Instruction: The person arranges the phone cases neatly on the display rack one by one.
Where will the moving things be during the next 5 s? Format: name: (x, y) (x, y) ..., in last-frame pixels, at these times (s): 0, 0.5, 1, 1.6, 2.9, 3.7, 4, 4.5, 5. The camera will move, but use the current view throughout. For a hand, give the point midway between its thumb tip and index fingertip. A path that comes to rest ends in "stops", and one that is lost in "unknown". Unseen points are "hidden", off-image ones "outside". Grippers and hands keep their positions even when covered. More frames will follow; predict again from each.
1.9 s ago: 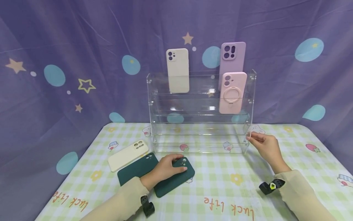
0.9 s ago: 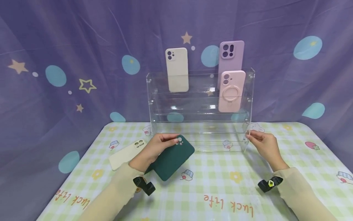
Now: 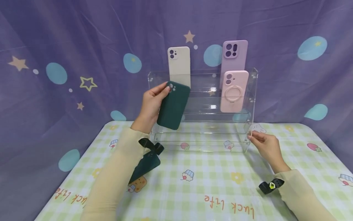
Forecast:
dark green phone case: (174, 106) (174, 76) (177, 73) (181, 84) (179, 93) stops
left hand: (165, 85) (161, 57) (161, 57) (168, 67) (166, 80) (161, 83) (157, 101) (144, 138) (146, 150)

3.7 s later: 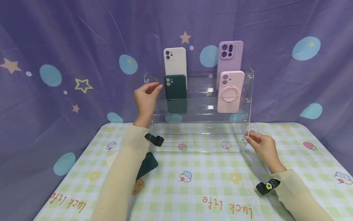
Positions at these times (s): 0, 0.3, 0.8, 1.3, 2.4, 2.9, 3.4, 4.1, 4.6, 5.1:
dark green phone case: (145, 166) (145, 166) (145, 166) (145, 166) (140, 170) (141, 170) (140, 172) (139, 176) (154, 166) (181, 146)
left hand: (157, 84) (153, 102) (141, 140) (143, 152) (148, 161) (150, 162) (145, 154) (146, 157) (155, 145) (173, 127)

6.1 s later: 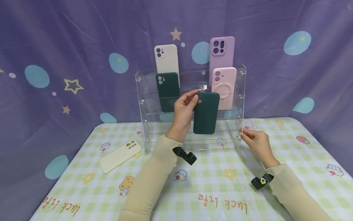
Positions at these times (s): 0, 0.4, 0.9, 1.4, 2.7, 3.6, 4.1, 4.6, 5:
dark green phone case: (206, 113) (217, 98) (224, 97) (227, 107) (225, 111) stops
left hand: (194, 93) (202, 81) (210, 83) (215, 89) (214, 96) (179, 113) (130, 122) (130, 137) (130, 142)

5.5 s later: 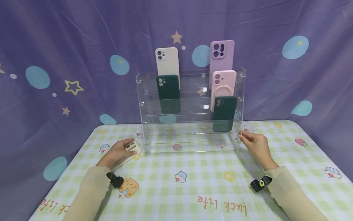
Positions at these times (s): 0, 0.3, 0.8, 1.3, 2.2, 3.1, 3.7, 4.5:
cream phone case: (124, 157) (123, 157) (123, 158) (121, 157) (128, 121) (166, 97) (170, 103) (174, 113)
left hand: (132, 145) (132, 145) (131, 143) (126, 136) (121, 94) (146, 77) (151, 86) (155, 98)

